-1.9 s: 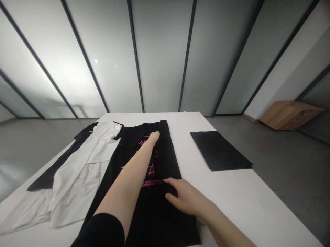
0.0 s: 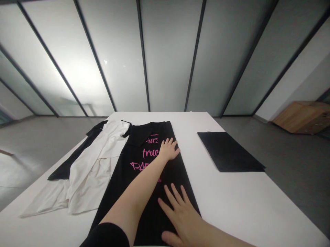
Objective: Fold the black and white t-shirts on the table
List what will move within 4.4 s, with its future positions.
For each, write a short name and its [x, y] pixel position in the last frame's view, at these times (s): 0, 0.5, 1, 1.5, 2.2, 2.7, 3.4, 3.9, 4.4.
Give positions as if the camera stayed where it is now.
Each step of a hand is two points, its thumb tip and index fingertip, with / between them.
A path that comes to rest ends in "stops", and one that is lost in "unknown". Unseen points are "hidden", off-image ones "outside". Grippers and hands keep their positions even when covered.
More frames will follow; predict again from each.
left hand: [179, 149]/[177, 141] [178, 148]/[176, 142] [179, 149]/[177, 142] [178, 148]/[177, 145] [184, 168]/[180, 158] [188, 181]/[184, 167] [189, 182]/[178, 165] [192, 186]/[182, 174] [193, 199]/[188, 198]
right hand: [164, 240]/[157, 201] [167, 246]/[166, 245] [168, 211]/[162, 188] [171, 243]/[157, 204] [186, 174]/[181, 180] [188, 172]/[183, 180] [164, 149]/[164, 142] [162, 140]/[165, 134] [165, 143]/[164, 139]

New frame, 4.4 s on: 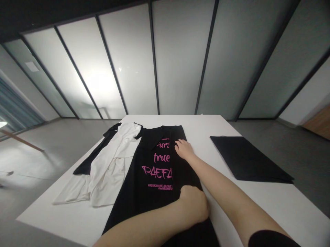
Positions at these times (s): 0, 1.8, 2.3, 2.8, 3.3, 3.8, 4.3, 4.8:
black t-shirt with pink lettering: [161, 176] [169, 184] [169, 183] [168, 175] [168, 171] stops
left hand: [207, 205]/[201, 204] [172, 159]/[172, 157] unknown
right hand: [176, 146]/[175, 142] [194, 143]/[197, 143] [194, 142]/[190, 145] [189, 133]/[191, 127] [175, 155]/[175, 148] [177, 175]/[178, 166] unknown

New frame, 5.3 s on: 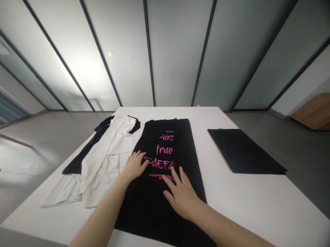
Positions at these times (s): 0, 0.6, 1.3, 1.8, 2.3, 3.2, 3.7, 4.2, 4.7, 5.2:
black t-shirt with pink lettering: [164, 167] [168, 150] [173, 133] [174, 133] [173, 134] [176, 146] [178, 153] stops
left hand: [148, 161]/[145, 153] [150, 161]/[150, 153] [157, 166]/[156, 158] [165, 177]/[168, 166] [164, 172]/[166, 160] [155, 184]/[156, 178] [163, 172]/[163, 163] [159, 177]/[158, 159] [151, 165]/[153, 157] [150, 137]/[147, 132]
right hand: [164, 192]/[163, 176] [174, 160]/[172, 150] [175, 137]/[174, 131] [186, 159]/[188, 150] [192, 156]/[189, 153] unknown

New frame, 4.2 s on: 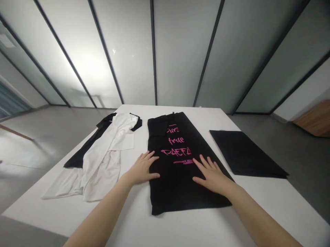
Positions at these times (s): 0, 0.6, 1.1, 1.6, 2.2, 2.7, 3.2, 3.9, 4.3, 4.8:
black t-shirt with pink lettering: [178, 152] [179, 153] [179, 153] [178, 158] [176, 160] [173, 161] [176, 161] [182, 160] [187, 160] [187, 161]
left hand: [159, 175]/[159, 157] [152, 162]/[154, 155] [152, 136]/[149, 130] [148, 136]/[150, 132] [146, 125]/[143, 122] [139, 131]/[138, 125] [144, 124]/[143, 124] [159, 133]/[161, 134] [165, 131]/[167, 131] [170, 136]/[167, 132]
right hand: [193, 178]/[192, 160] [176, 213]/[169, 214] [158, 225]/[153, 214] [161, 243]/[165, 239] outside/[153, 239] [162, 246]/[157, 241] [192, 226]/[183, 227] [204, 202]/[196, 197] [214, 202]/[205, 196] [211, 199]/[208, 197]

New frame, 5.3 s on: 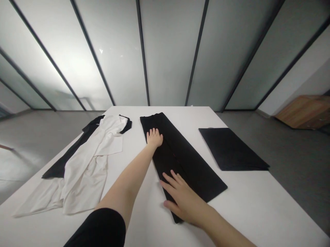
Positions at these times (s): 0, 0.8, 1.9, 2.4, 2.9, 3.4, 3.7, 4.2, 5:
black t-shirt with pink lettering: [174, 156] [174, 154] [159, 142] [158, 144] stops
left hand: [161, 135]/[158, 129] [172, 143]/[162, 136] [158, 134]/[155, 130] [162, 181]/[161, 164] [153, 178]/[152, 179] [155, 184]/[155, 179] [153, 179]/[156, 180] [153, 180]/[157, 178] [154, 174]/[155, 172]
right hand: [167, 202]/[159, 182] [169, 206]/[159, 189] [173, 190]/[164, 177] [170, 192]/[164, 188] [172, 181]/[167, 179] [170, 180]/[166, 179] [167, 187]/[163, 177] [169, 181]/[164, 178] [173, 181]/[164, 173]

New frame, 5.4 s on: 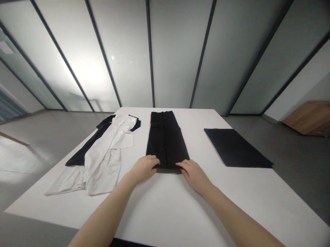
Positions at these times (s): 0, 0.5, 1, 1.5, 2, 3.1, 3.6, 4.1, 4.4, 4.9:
black t-shirt with pink lettering: [166, 140] [166, 141] [165, 151] [166, 159] [166, 159] [166, 159] [166, 170] [166, 183] [166, 183] [168, 189]
left hand: [154, 167]/[159, 167] [154, 168]/[159, 168] [155, 194]/[158, 191] [166, 172]/[165, 159] [170, 181]/[170, 163] [152, 156]/[152, 152] [150, 163]/[150, 161] [150, 177]/[150, 174] [150, 159]/[149, 152] [151, 161]/[151, 155]
right hand: [183, 169]/[175, 165] [183, 169]/[175, 166] [183, 189]/[174, 188] [175, 180]/[169, 170] [174, 188]/[168, 172] [184, 168]/[181, 161] [188, 176]/[183, 170] [190, 190]/[183, 185] [184, 167]/[182, 161] [186, 168]/[183, 160]

